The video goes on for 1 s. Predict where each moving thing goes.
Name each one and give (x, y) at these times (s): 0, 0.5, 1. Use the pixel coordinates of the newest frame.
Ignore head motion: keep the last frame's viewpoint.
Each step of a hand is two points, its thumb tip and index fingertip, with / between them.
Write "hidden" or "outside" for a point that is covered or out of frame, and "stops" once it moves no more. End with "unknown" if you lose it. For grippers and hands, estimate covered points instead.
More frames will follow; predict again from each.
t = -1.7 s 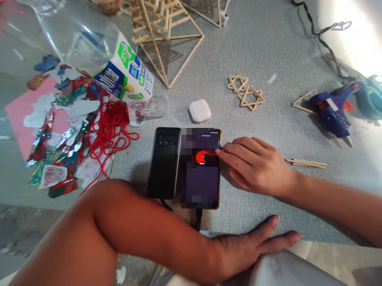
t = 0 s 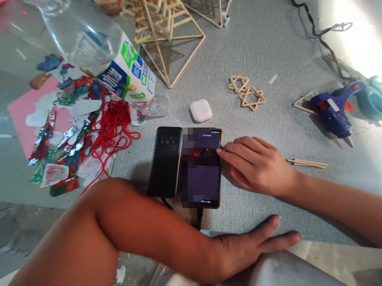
left hand: (222, 209)/(227, 192) (248, 249)/(269, 230) (230, 201)/(231, 187)

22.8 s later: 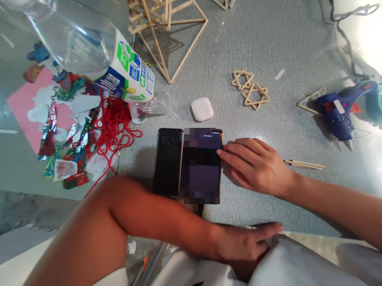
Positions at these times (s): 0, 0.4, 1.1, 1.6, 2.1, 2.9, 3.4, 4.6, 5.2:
left hand: (262, 260)/(270, 251) (263, 260)/(271, 257) (254, 247)/(246, 244) (248, 254)/(244, 246) unknown
right hand: (228, 165)/(219, 154) (228, 165)/(218, 154) (229, 165)/(219, 154) (229, 165)/(219, 154) (229, 165)/(218, 154) (228, 164)/(219, 151) (229, 162)/(219, 145) stops

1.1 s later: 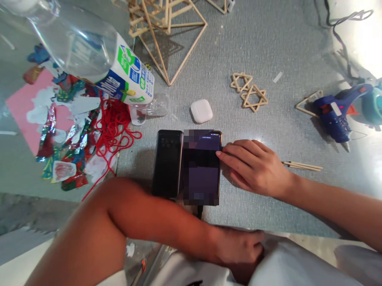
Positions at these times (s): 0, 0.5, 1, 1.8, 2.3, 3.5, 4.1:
left hand: (254, 249)/(245, 246) (248, 255)/(244, 248) unknown
right hand: (228, 166)/(218, 155) (228, 166)/(218, 155) (228, 166)/(218, 155) (228, 165)/(218, 152) (228, 163)/(219, 146) stops

